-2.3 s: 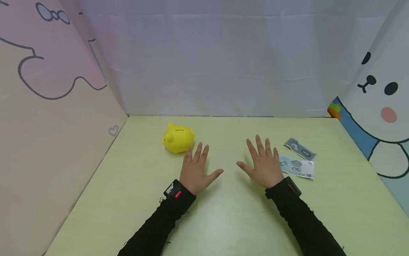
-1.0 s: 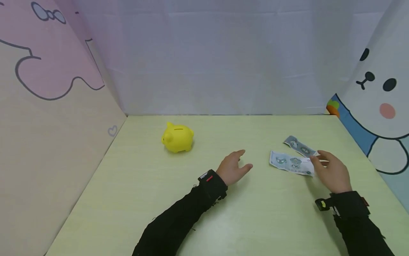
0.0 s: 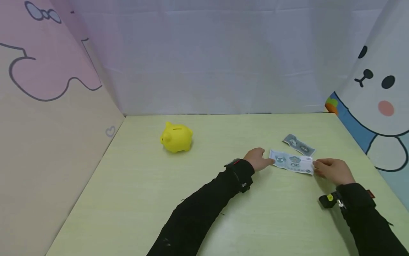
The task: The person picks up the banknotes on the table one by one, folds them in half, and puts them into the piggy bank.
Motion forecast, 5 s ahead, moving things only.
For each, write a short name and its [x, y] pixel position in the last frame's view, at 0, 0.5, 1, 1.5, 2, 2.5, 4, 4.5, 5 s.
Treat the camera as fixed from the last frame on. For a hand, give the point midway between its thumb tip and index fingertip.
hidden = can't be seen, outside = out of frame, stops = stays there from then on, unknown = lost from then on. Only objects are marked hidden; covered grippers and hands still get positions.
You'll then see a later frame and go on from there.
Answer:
pale blue-green 50 banknote: [291, 162] [290, 162] [290, 164] [287, 163] [282, 156] [271, 146] [228, 135] stops
left hand: [269, 156] [274, 161] [269, 162] [265, 160] [260, 154] [249, 146] [207, 137] stops
right hand: [315, 163] [310, 165] [309, 165] [308, 163] [302, 157] [291, 145] [248, 133] stops

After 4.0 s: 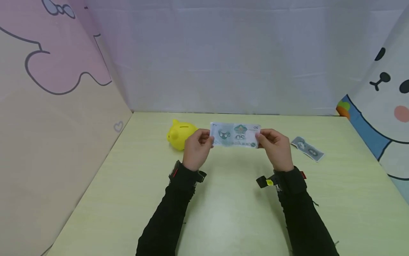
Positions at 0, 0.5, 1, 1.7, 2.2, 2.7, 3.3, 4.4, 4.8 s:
left hand: [214, 136] [212, 136] [215, 137] [224, 140] [232, 143] [238, 146] stops
right hand: [256, 134] [254, 135] [254, 136] [251, 137] [247, 139] [242, 139] stops

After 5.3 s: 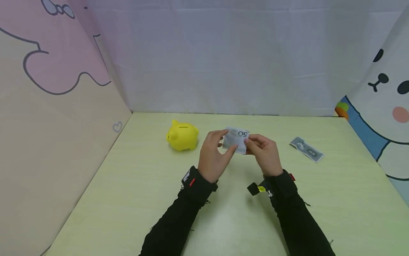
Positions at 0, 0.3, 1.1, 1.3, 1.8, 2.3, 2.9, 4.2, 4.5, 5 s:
left hand: [233, 138] [225, 134] [232, 142] [232, 142] [231, 141] [227, 137] [229, 139] [234, 143] stops
right hand: [244, 140] [243, 140] [241, 141] [240, 142] [237, 145] [240, 143] [241, 143] [239, 144] stops

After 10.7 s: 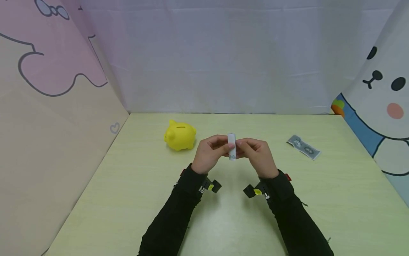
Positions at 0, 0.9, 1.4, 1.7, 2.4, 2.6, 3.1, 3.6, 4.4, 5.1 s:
left hand: [232, 143] [235, 146] [237, 150] [237, 150] [232, 150] [224, 145] [197, 129] unknown

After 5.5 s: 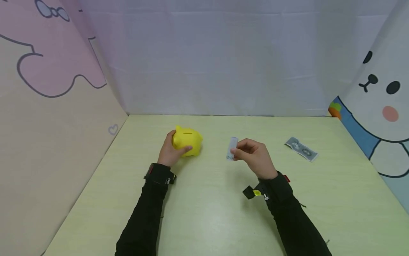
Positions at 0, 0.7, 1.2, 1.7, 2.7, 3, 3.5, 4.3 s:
yellow piggy bank: [187, 142] [199, 148] [209, 153] [215, 157] [227, 165] stops
left hand: [182, 138] [194, 144] [204, 150] [211, 154] [221, 163] unknown

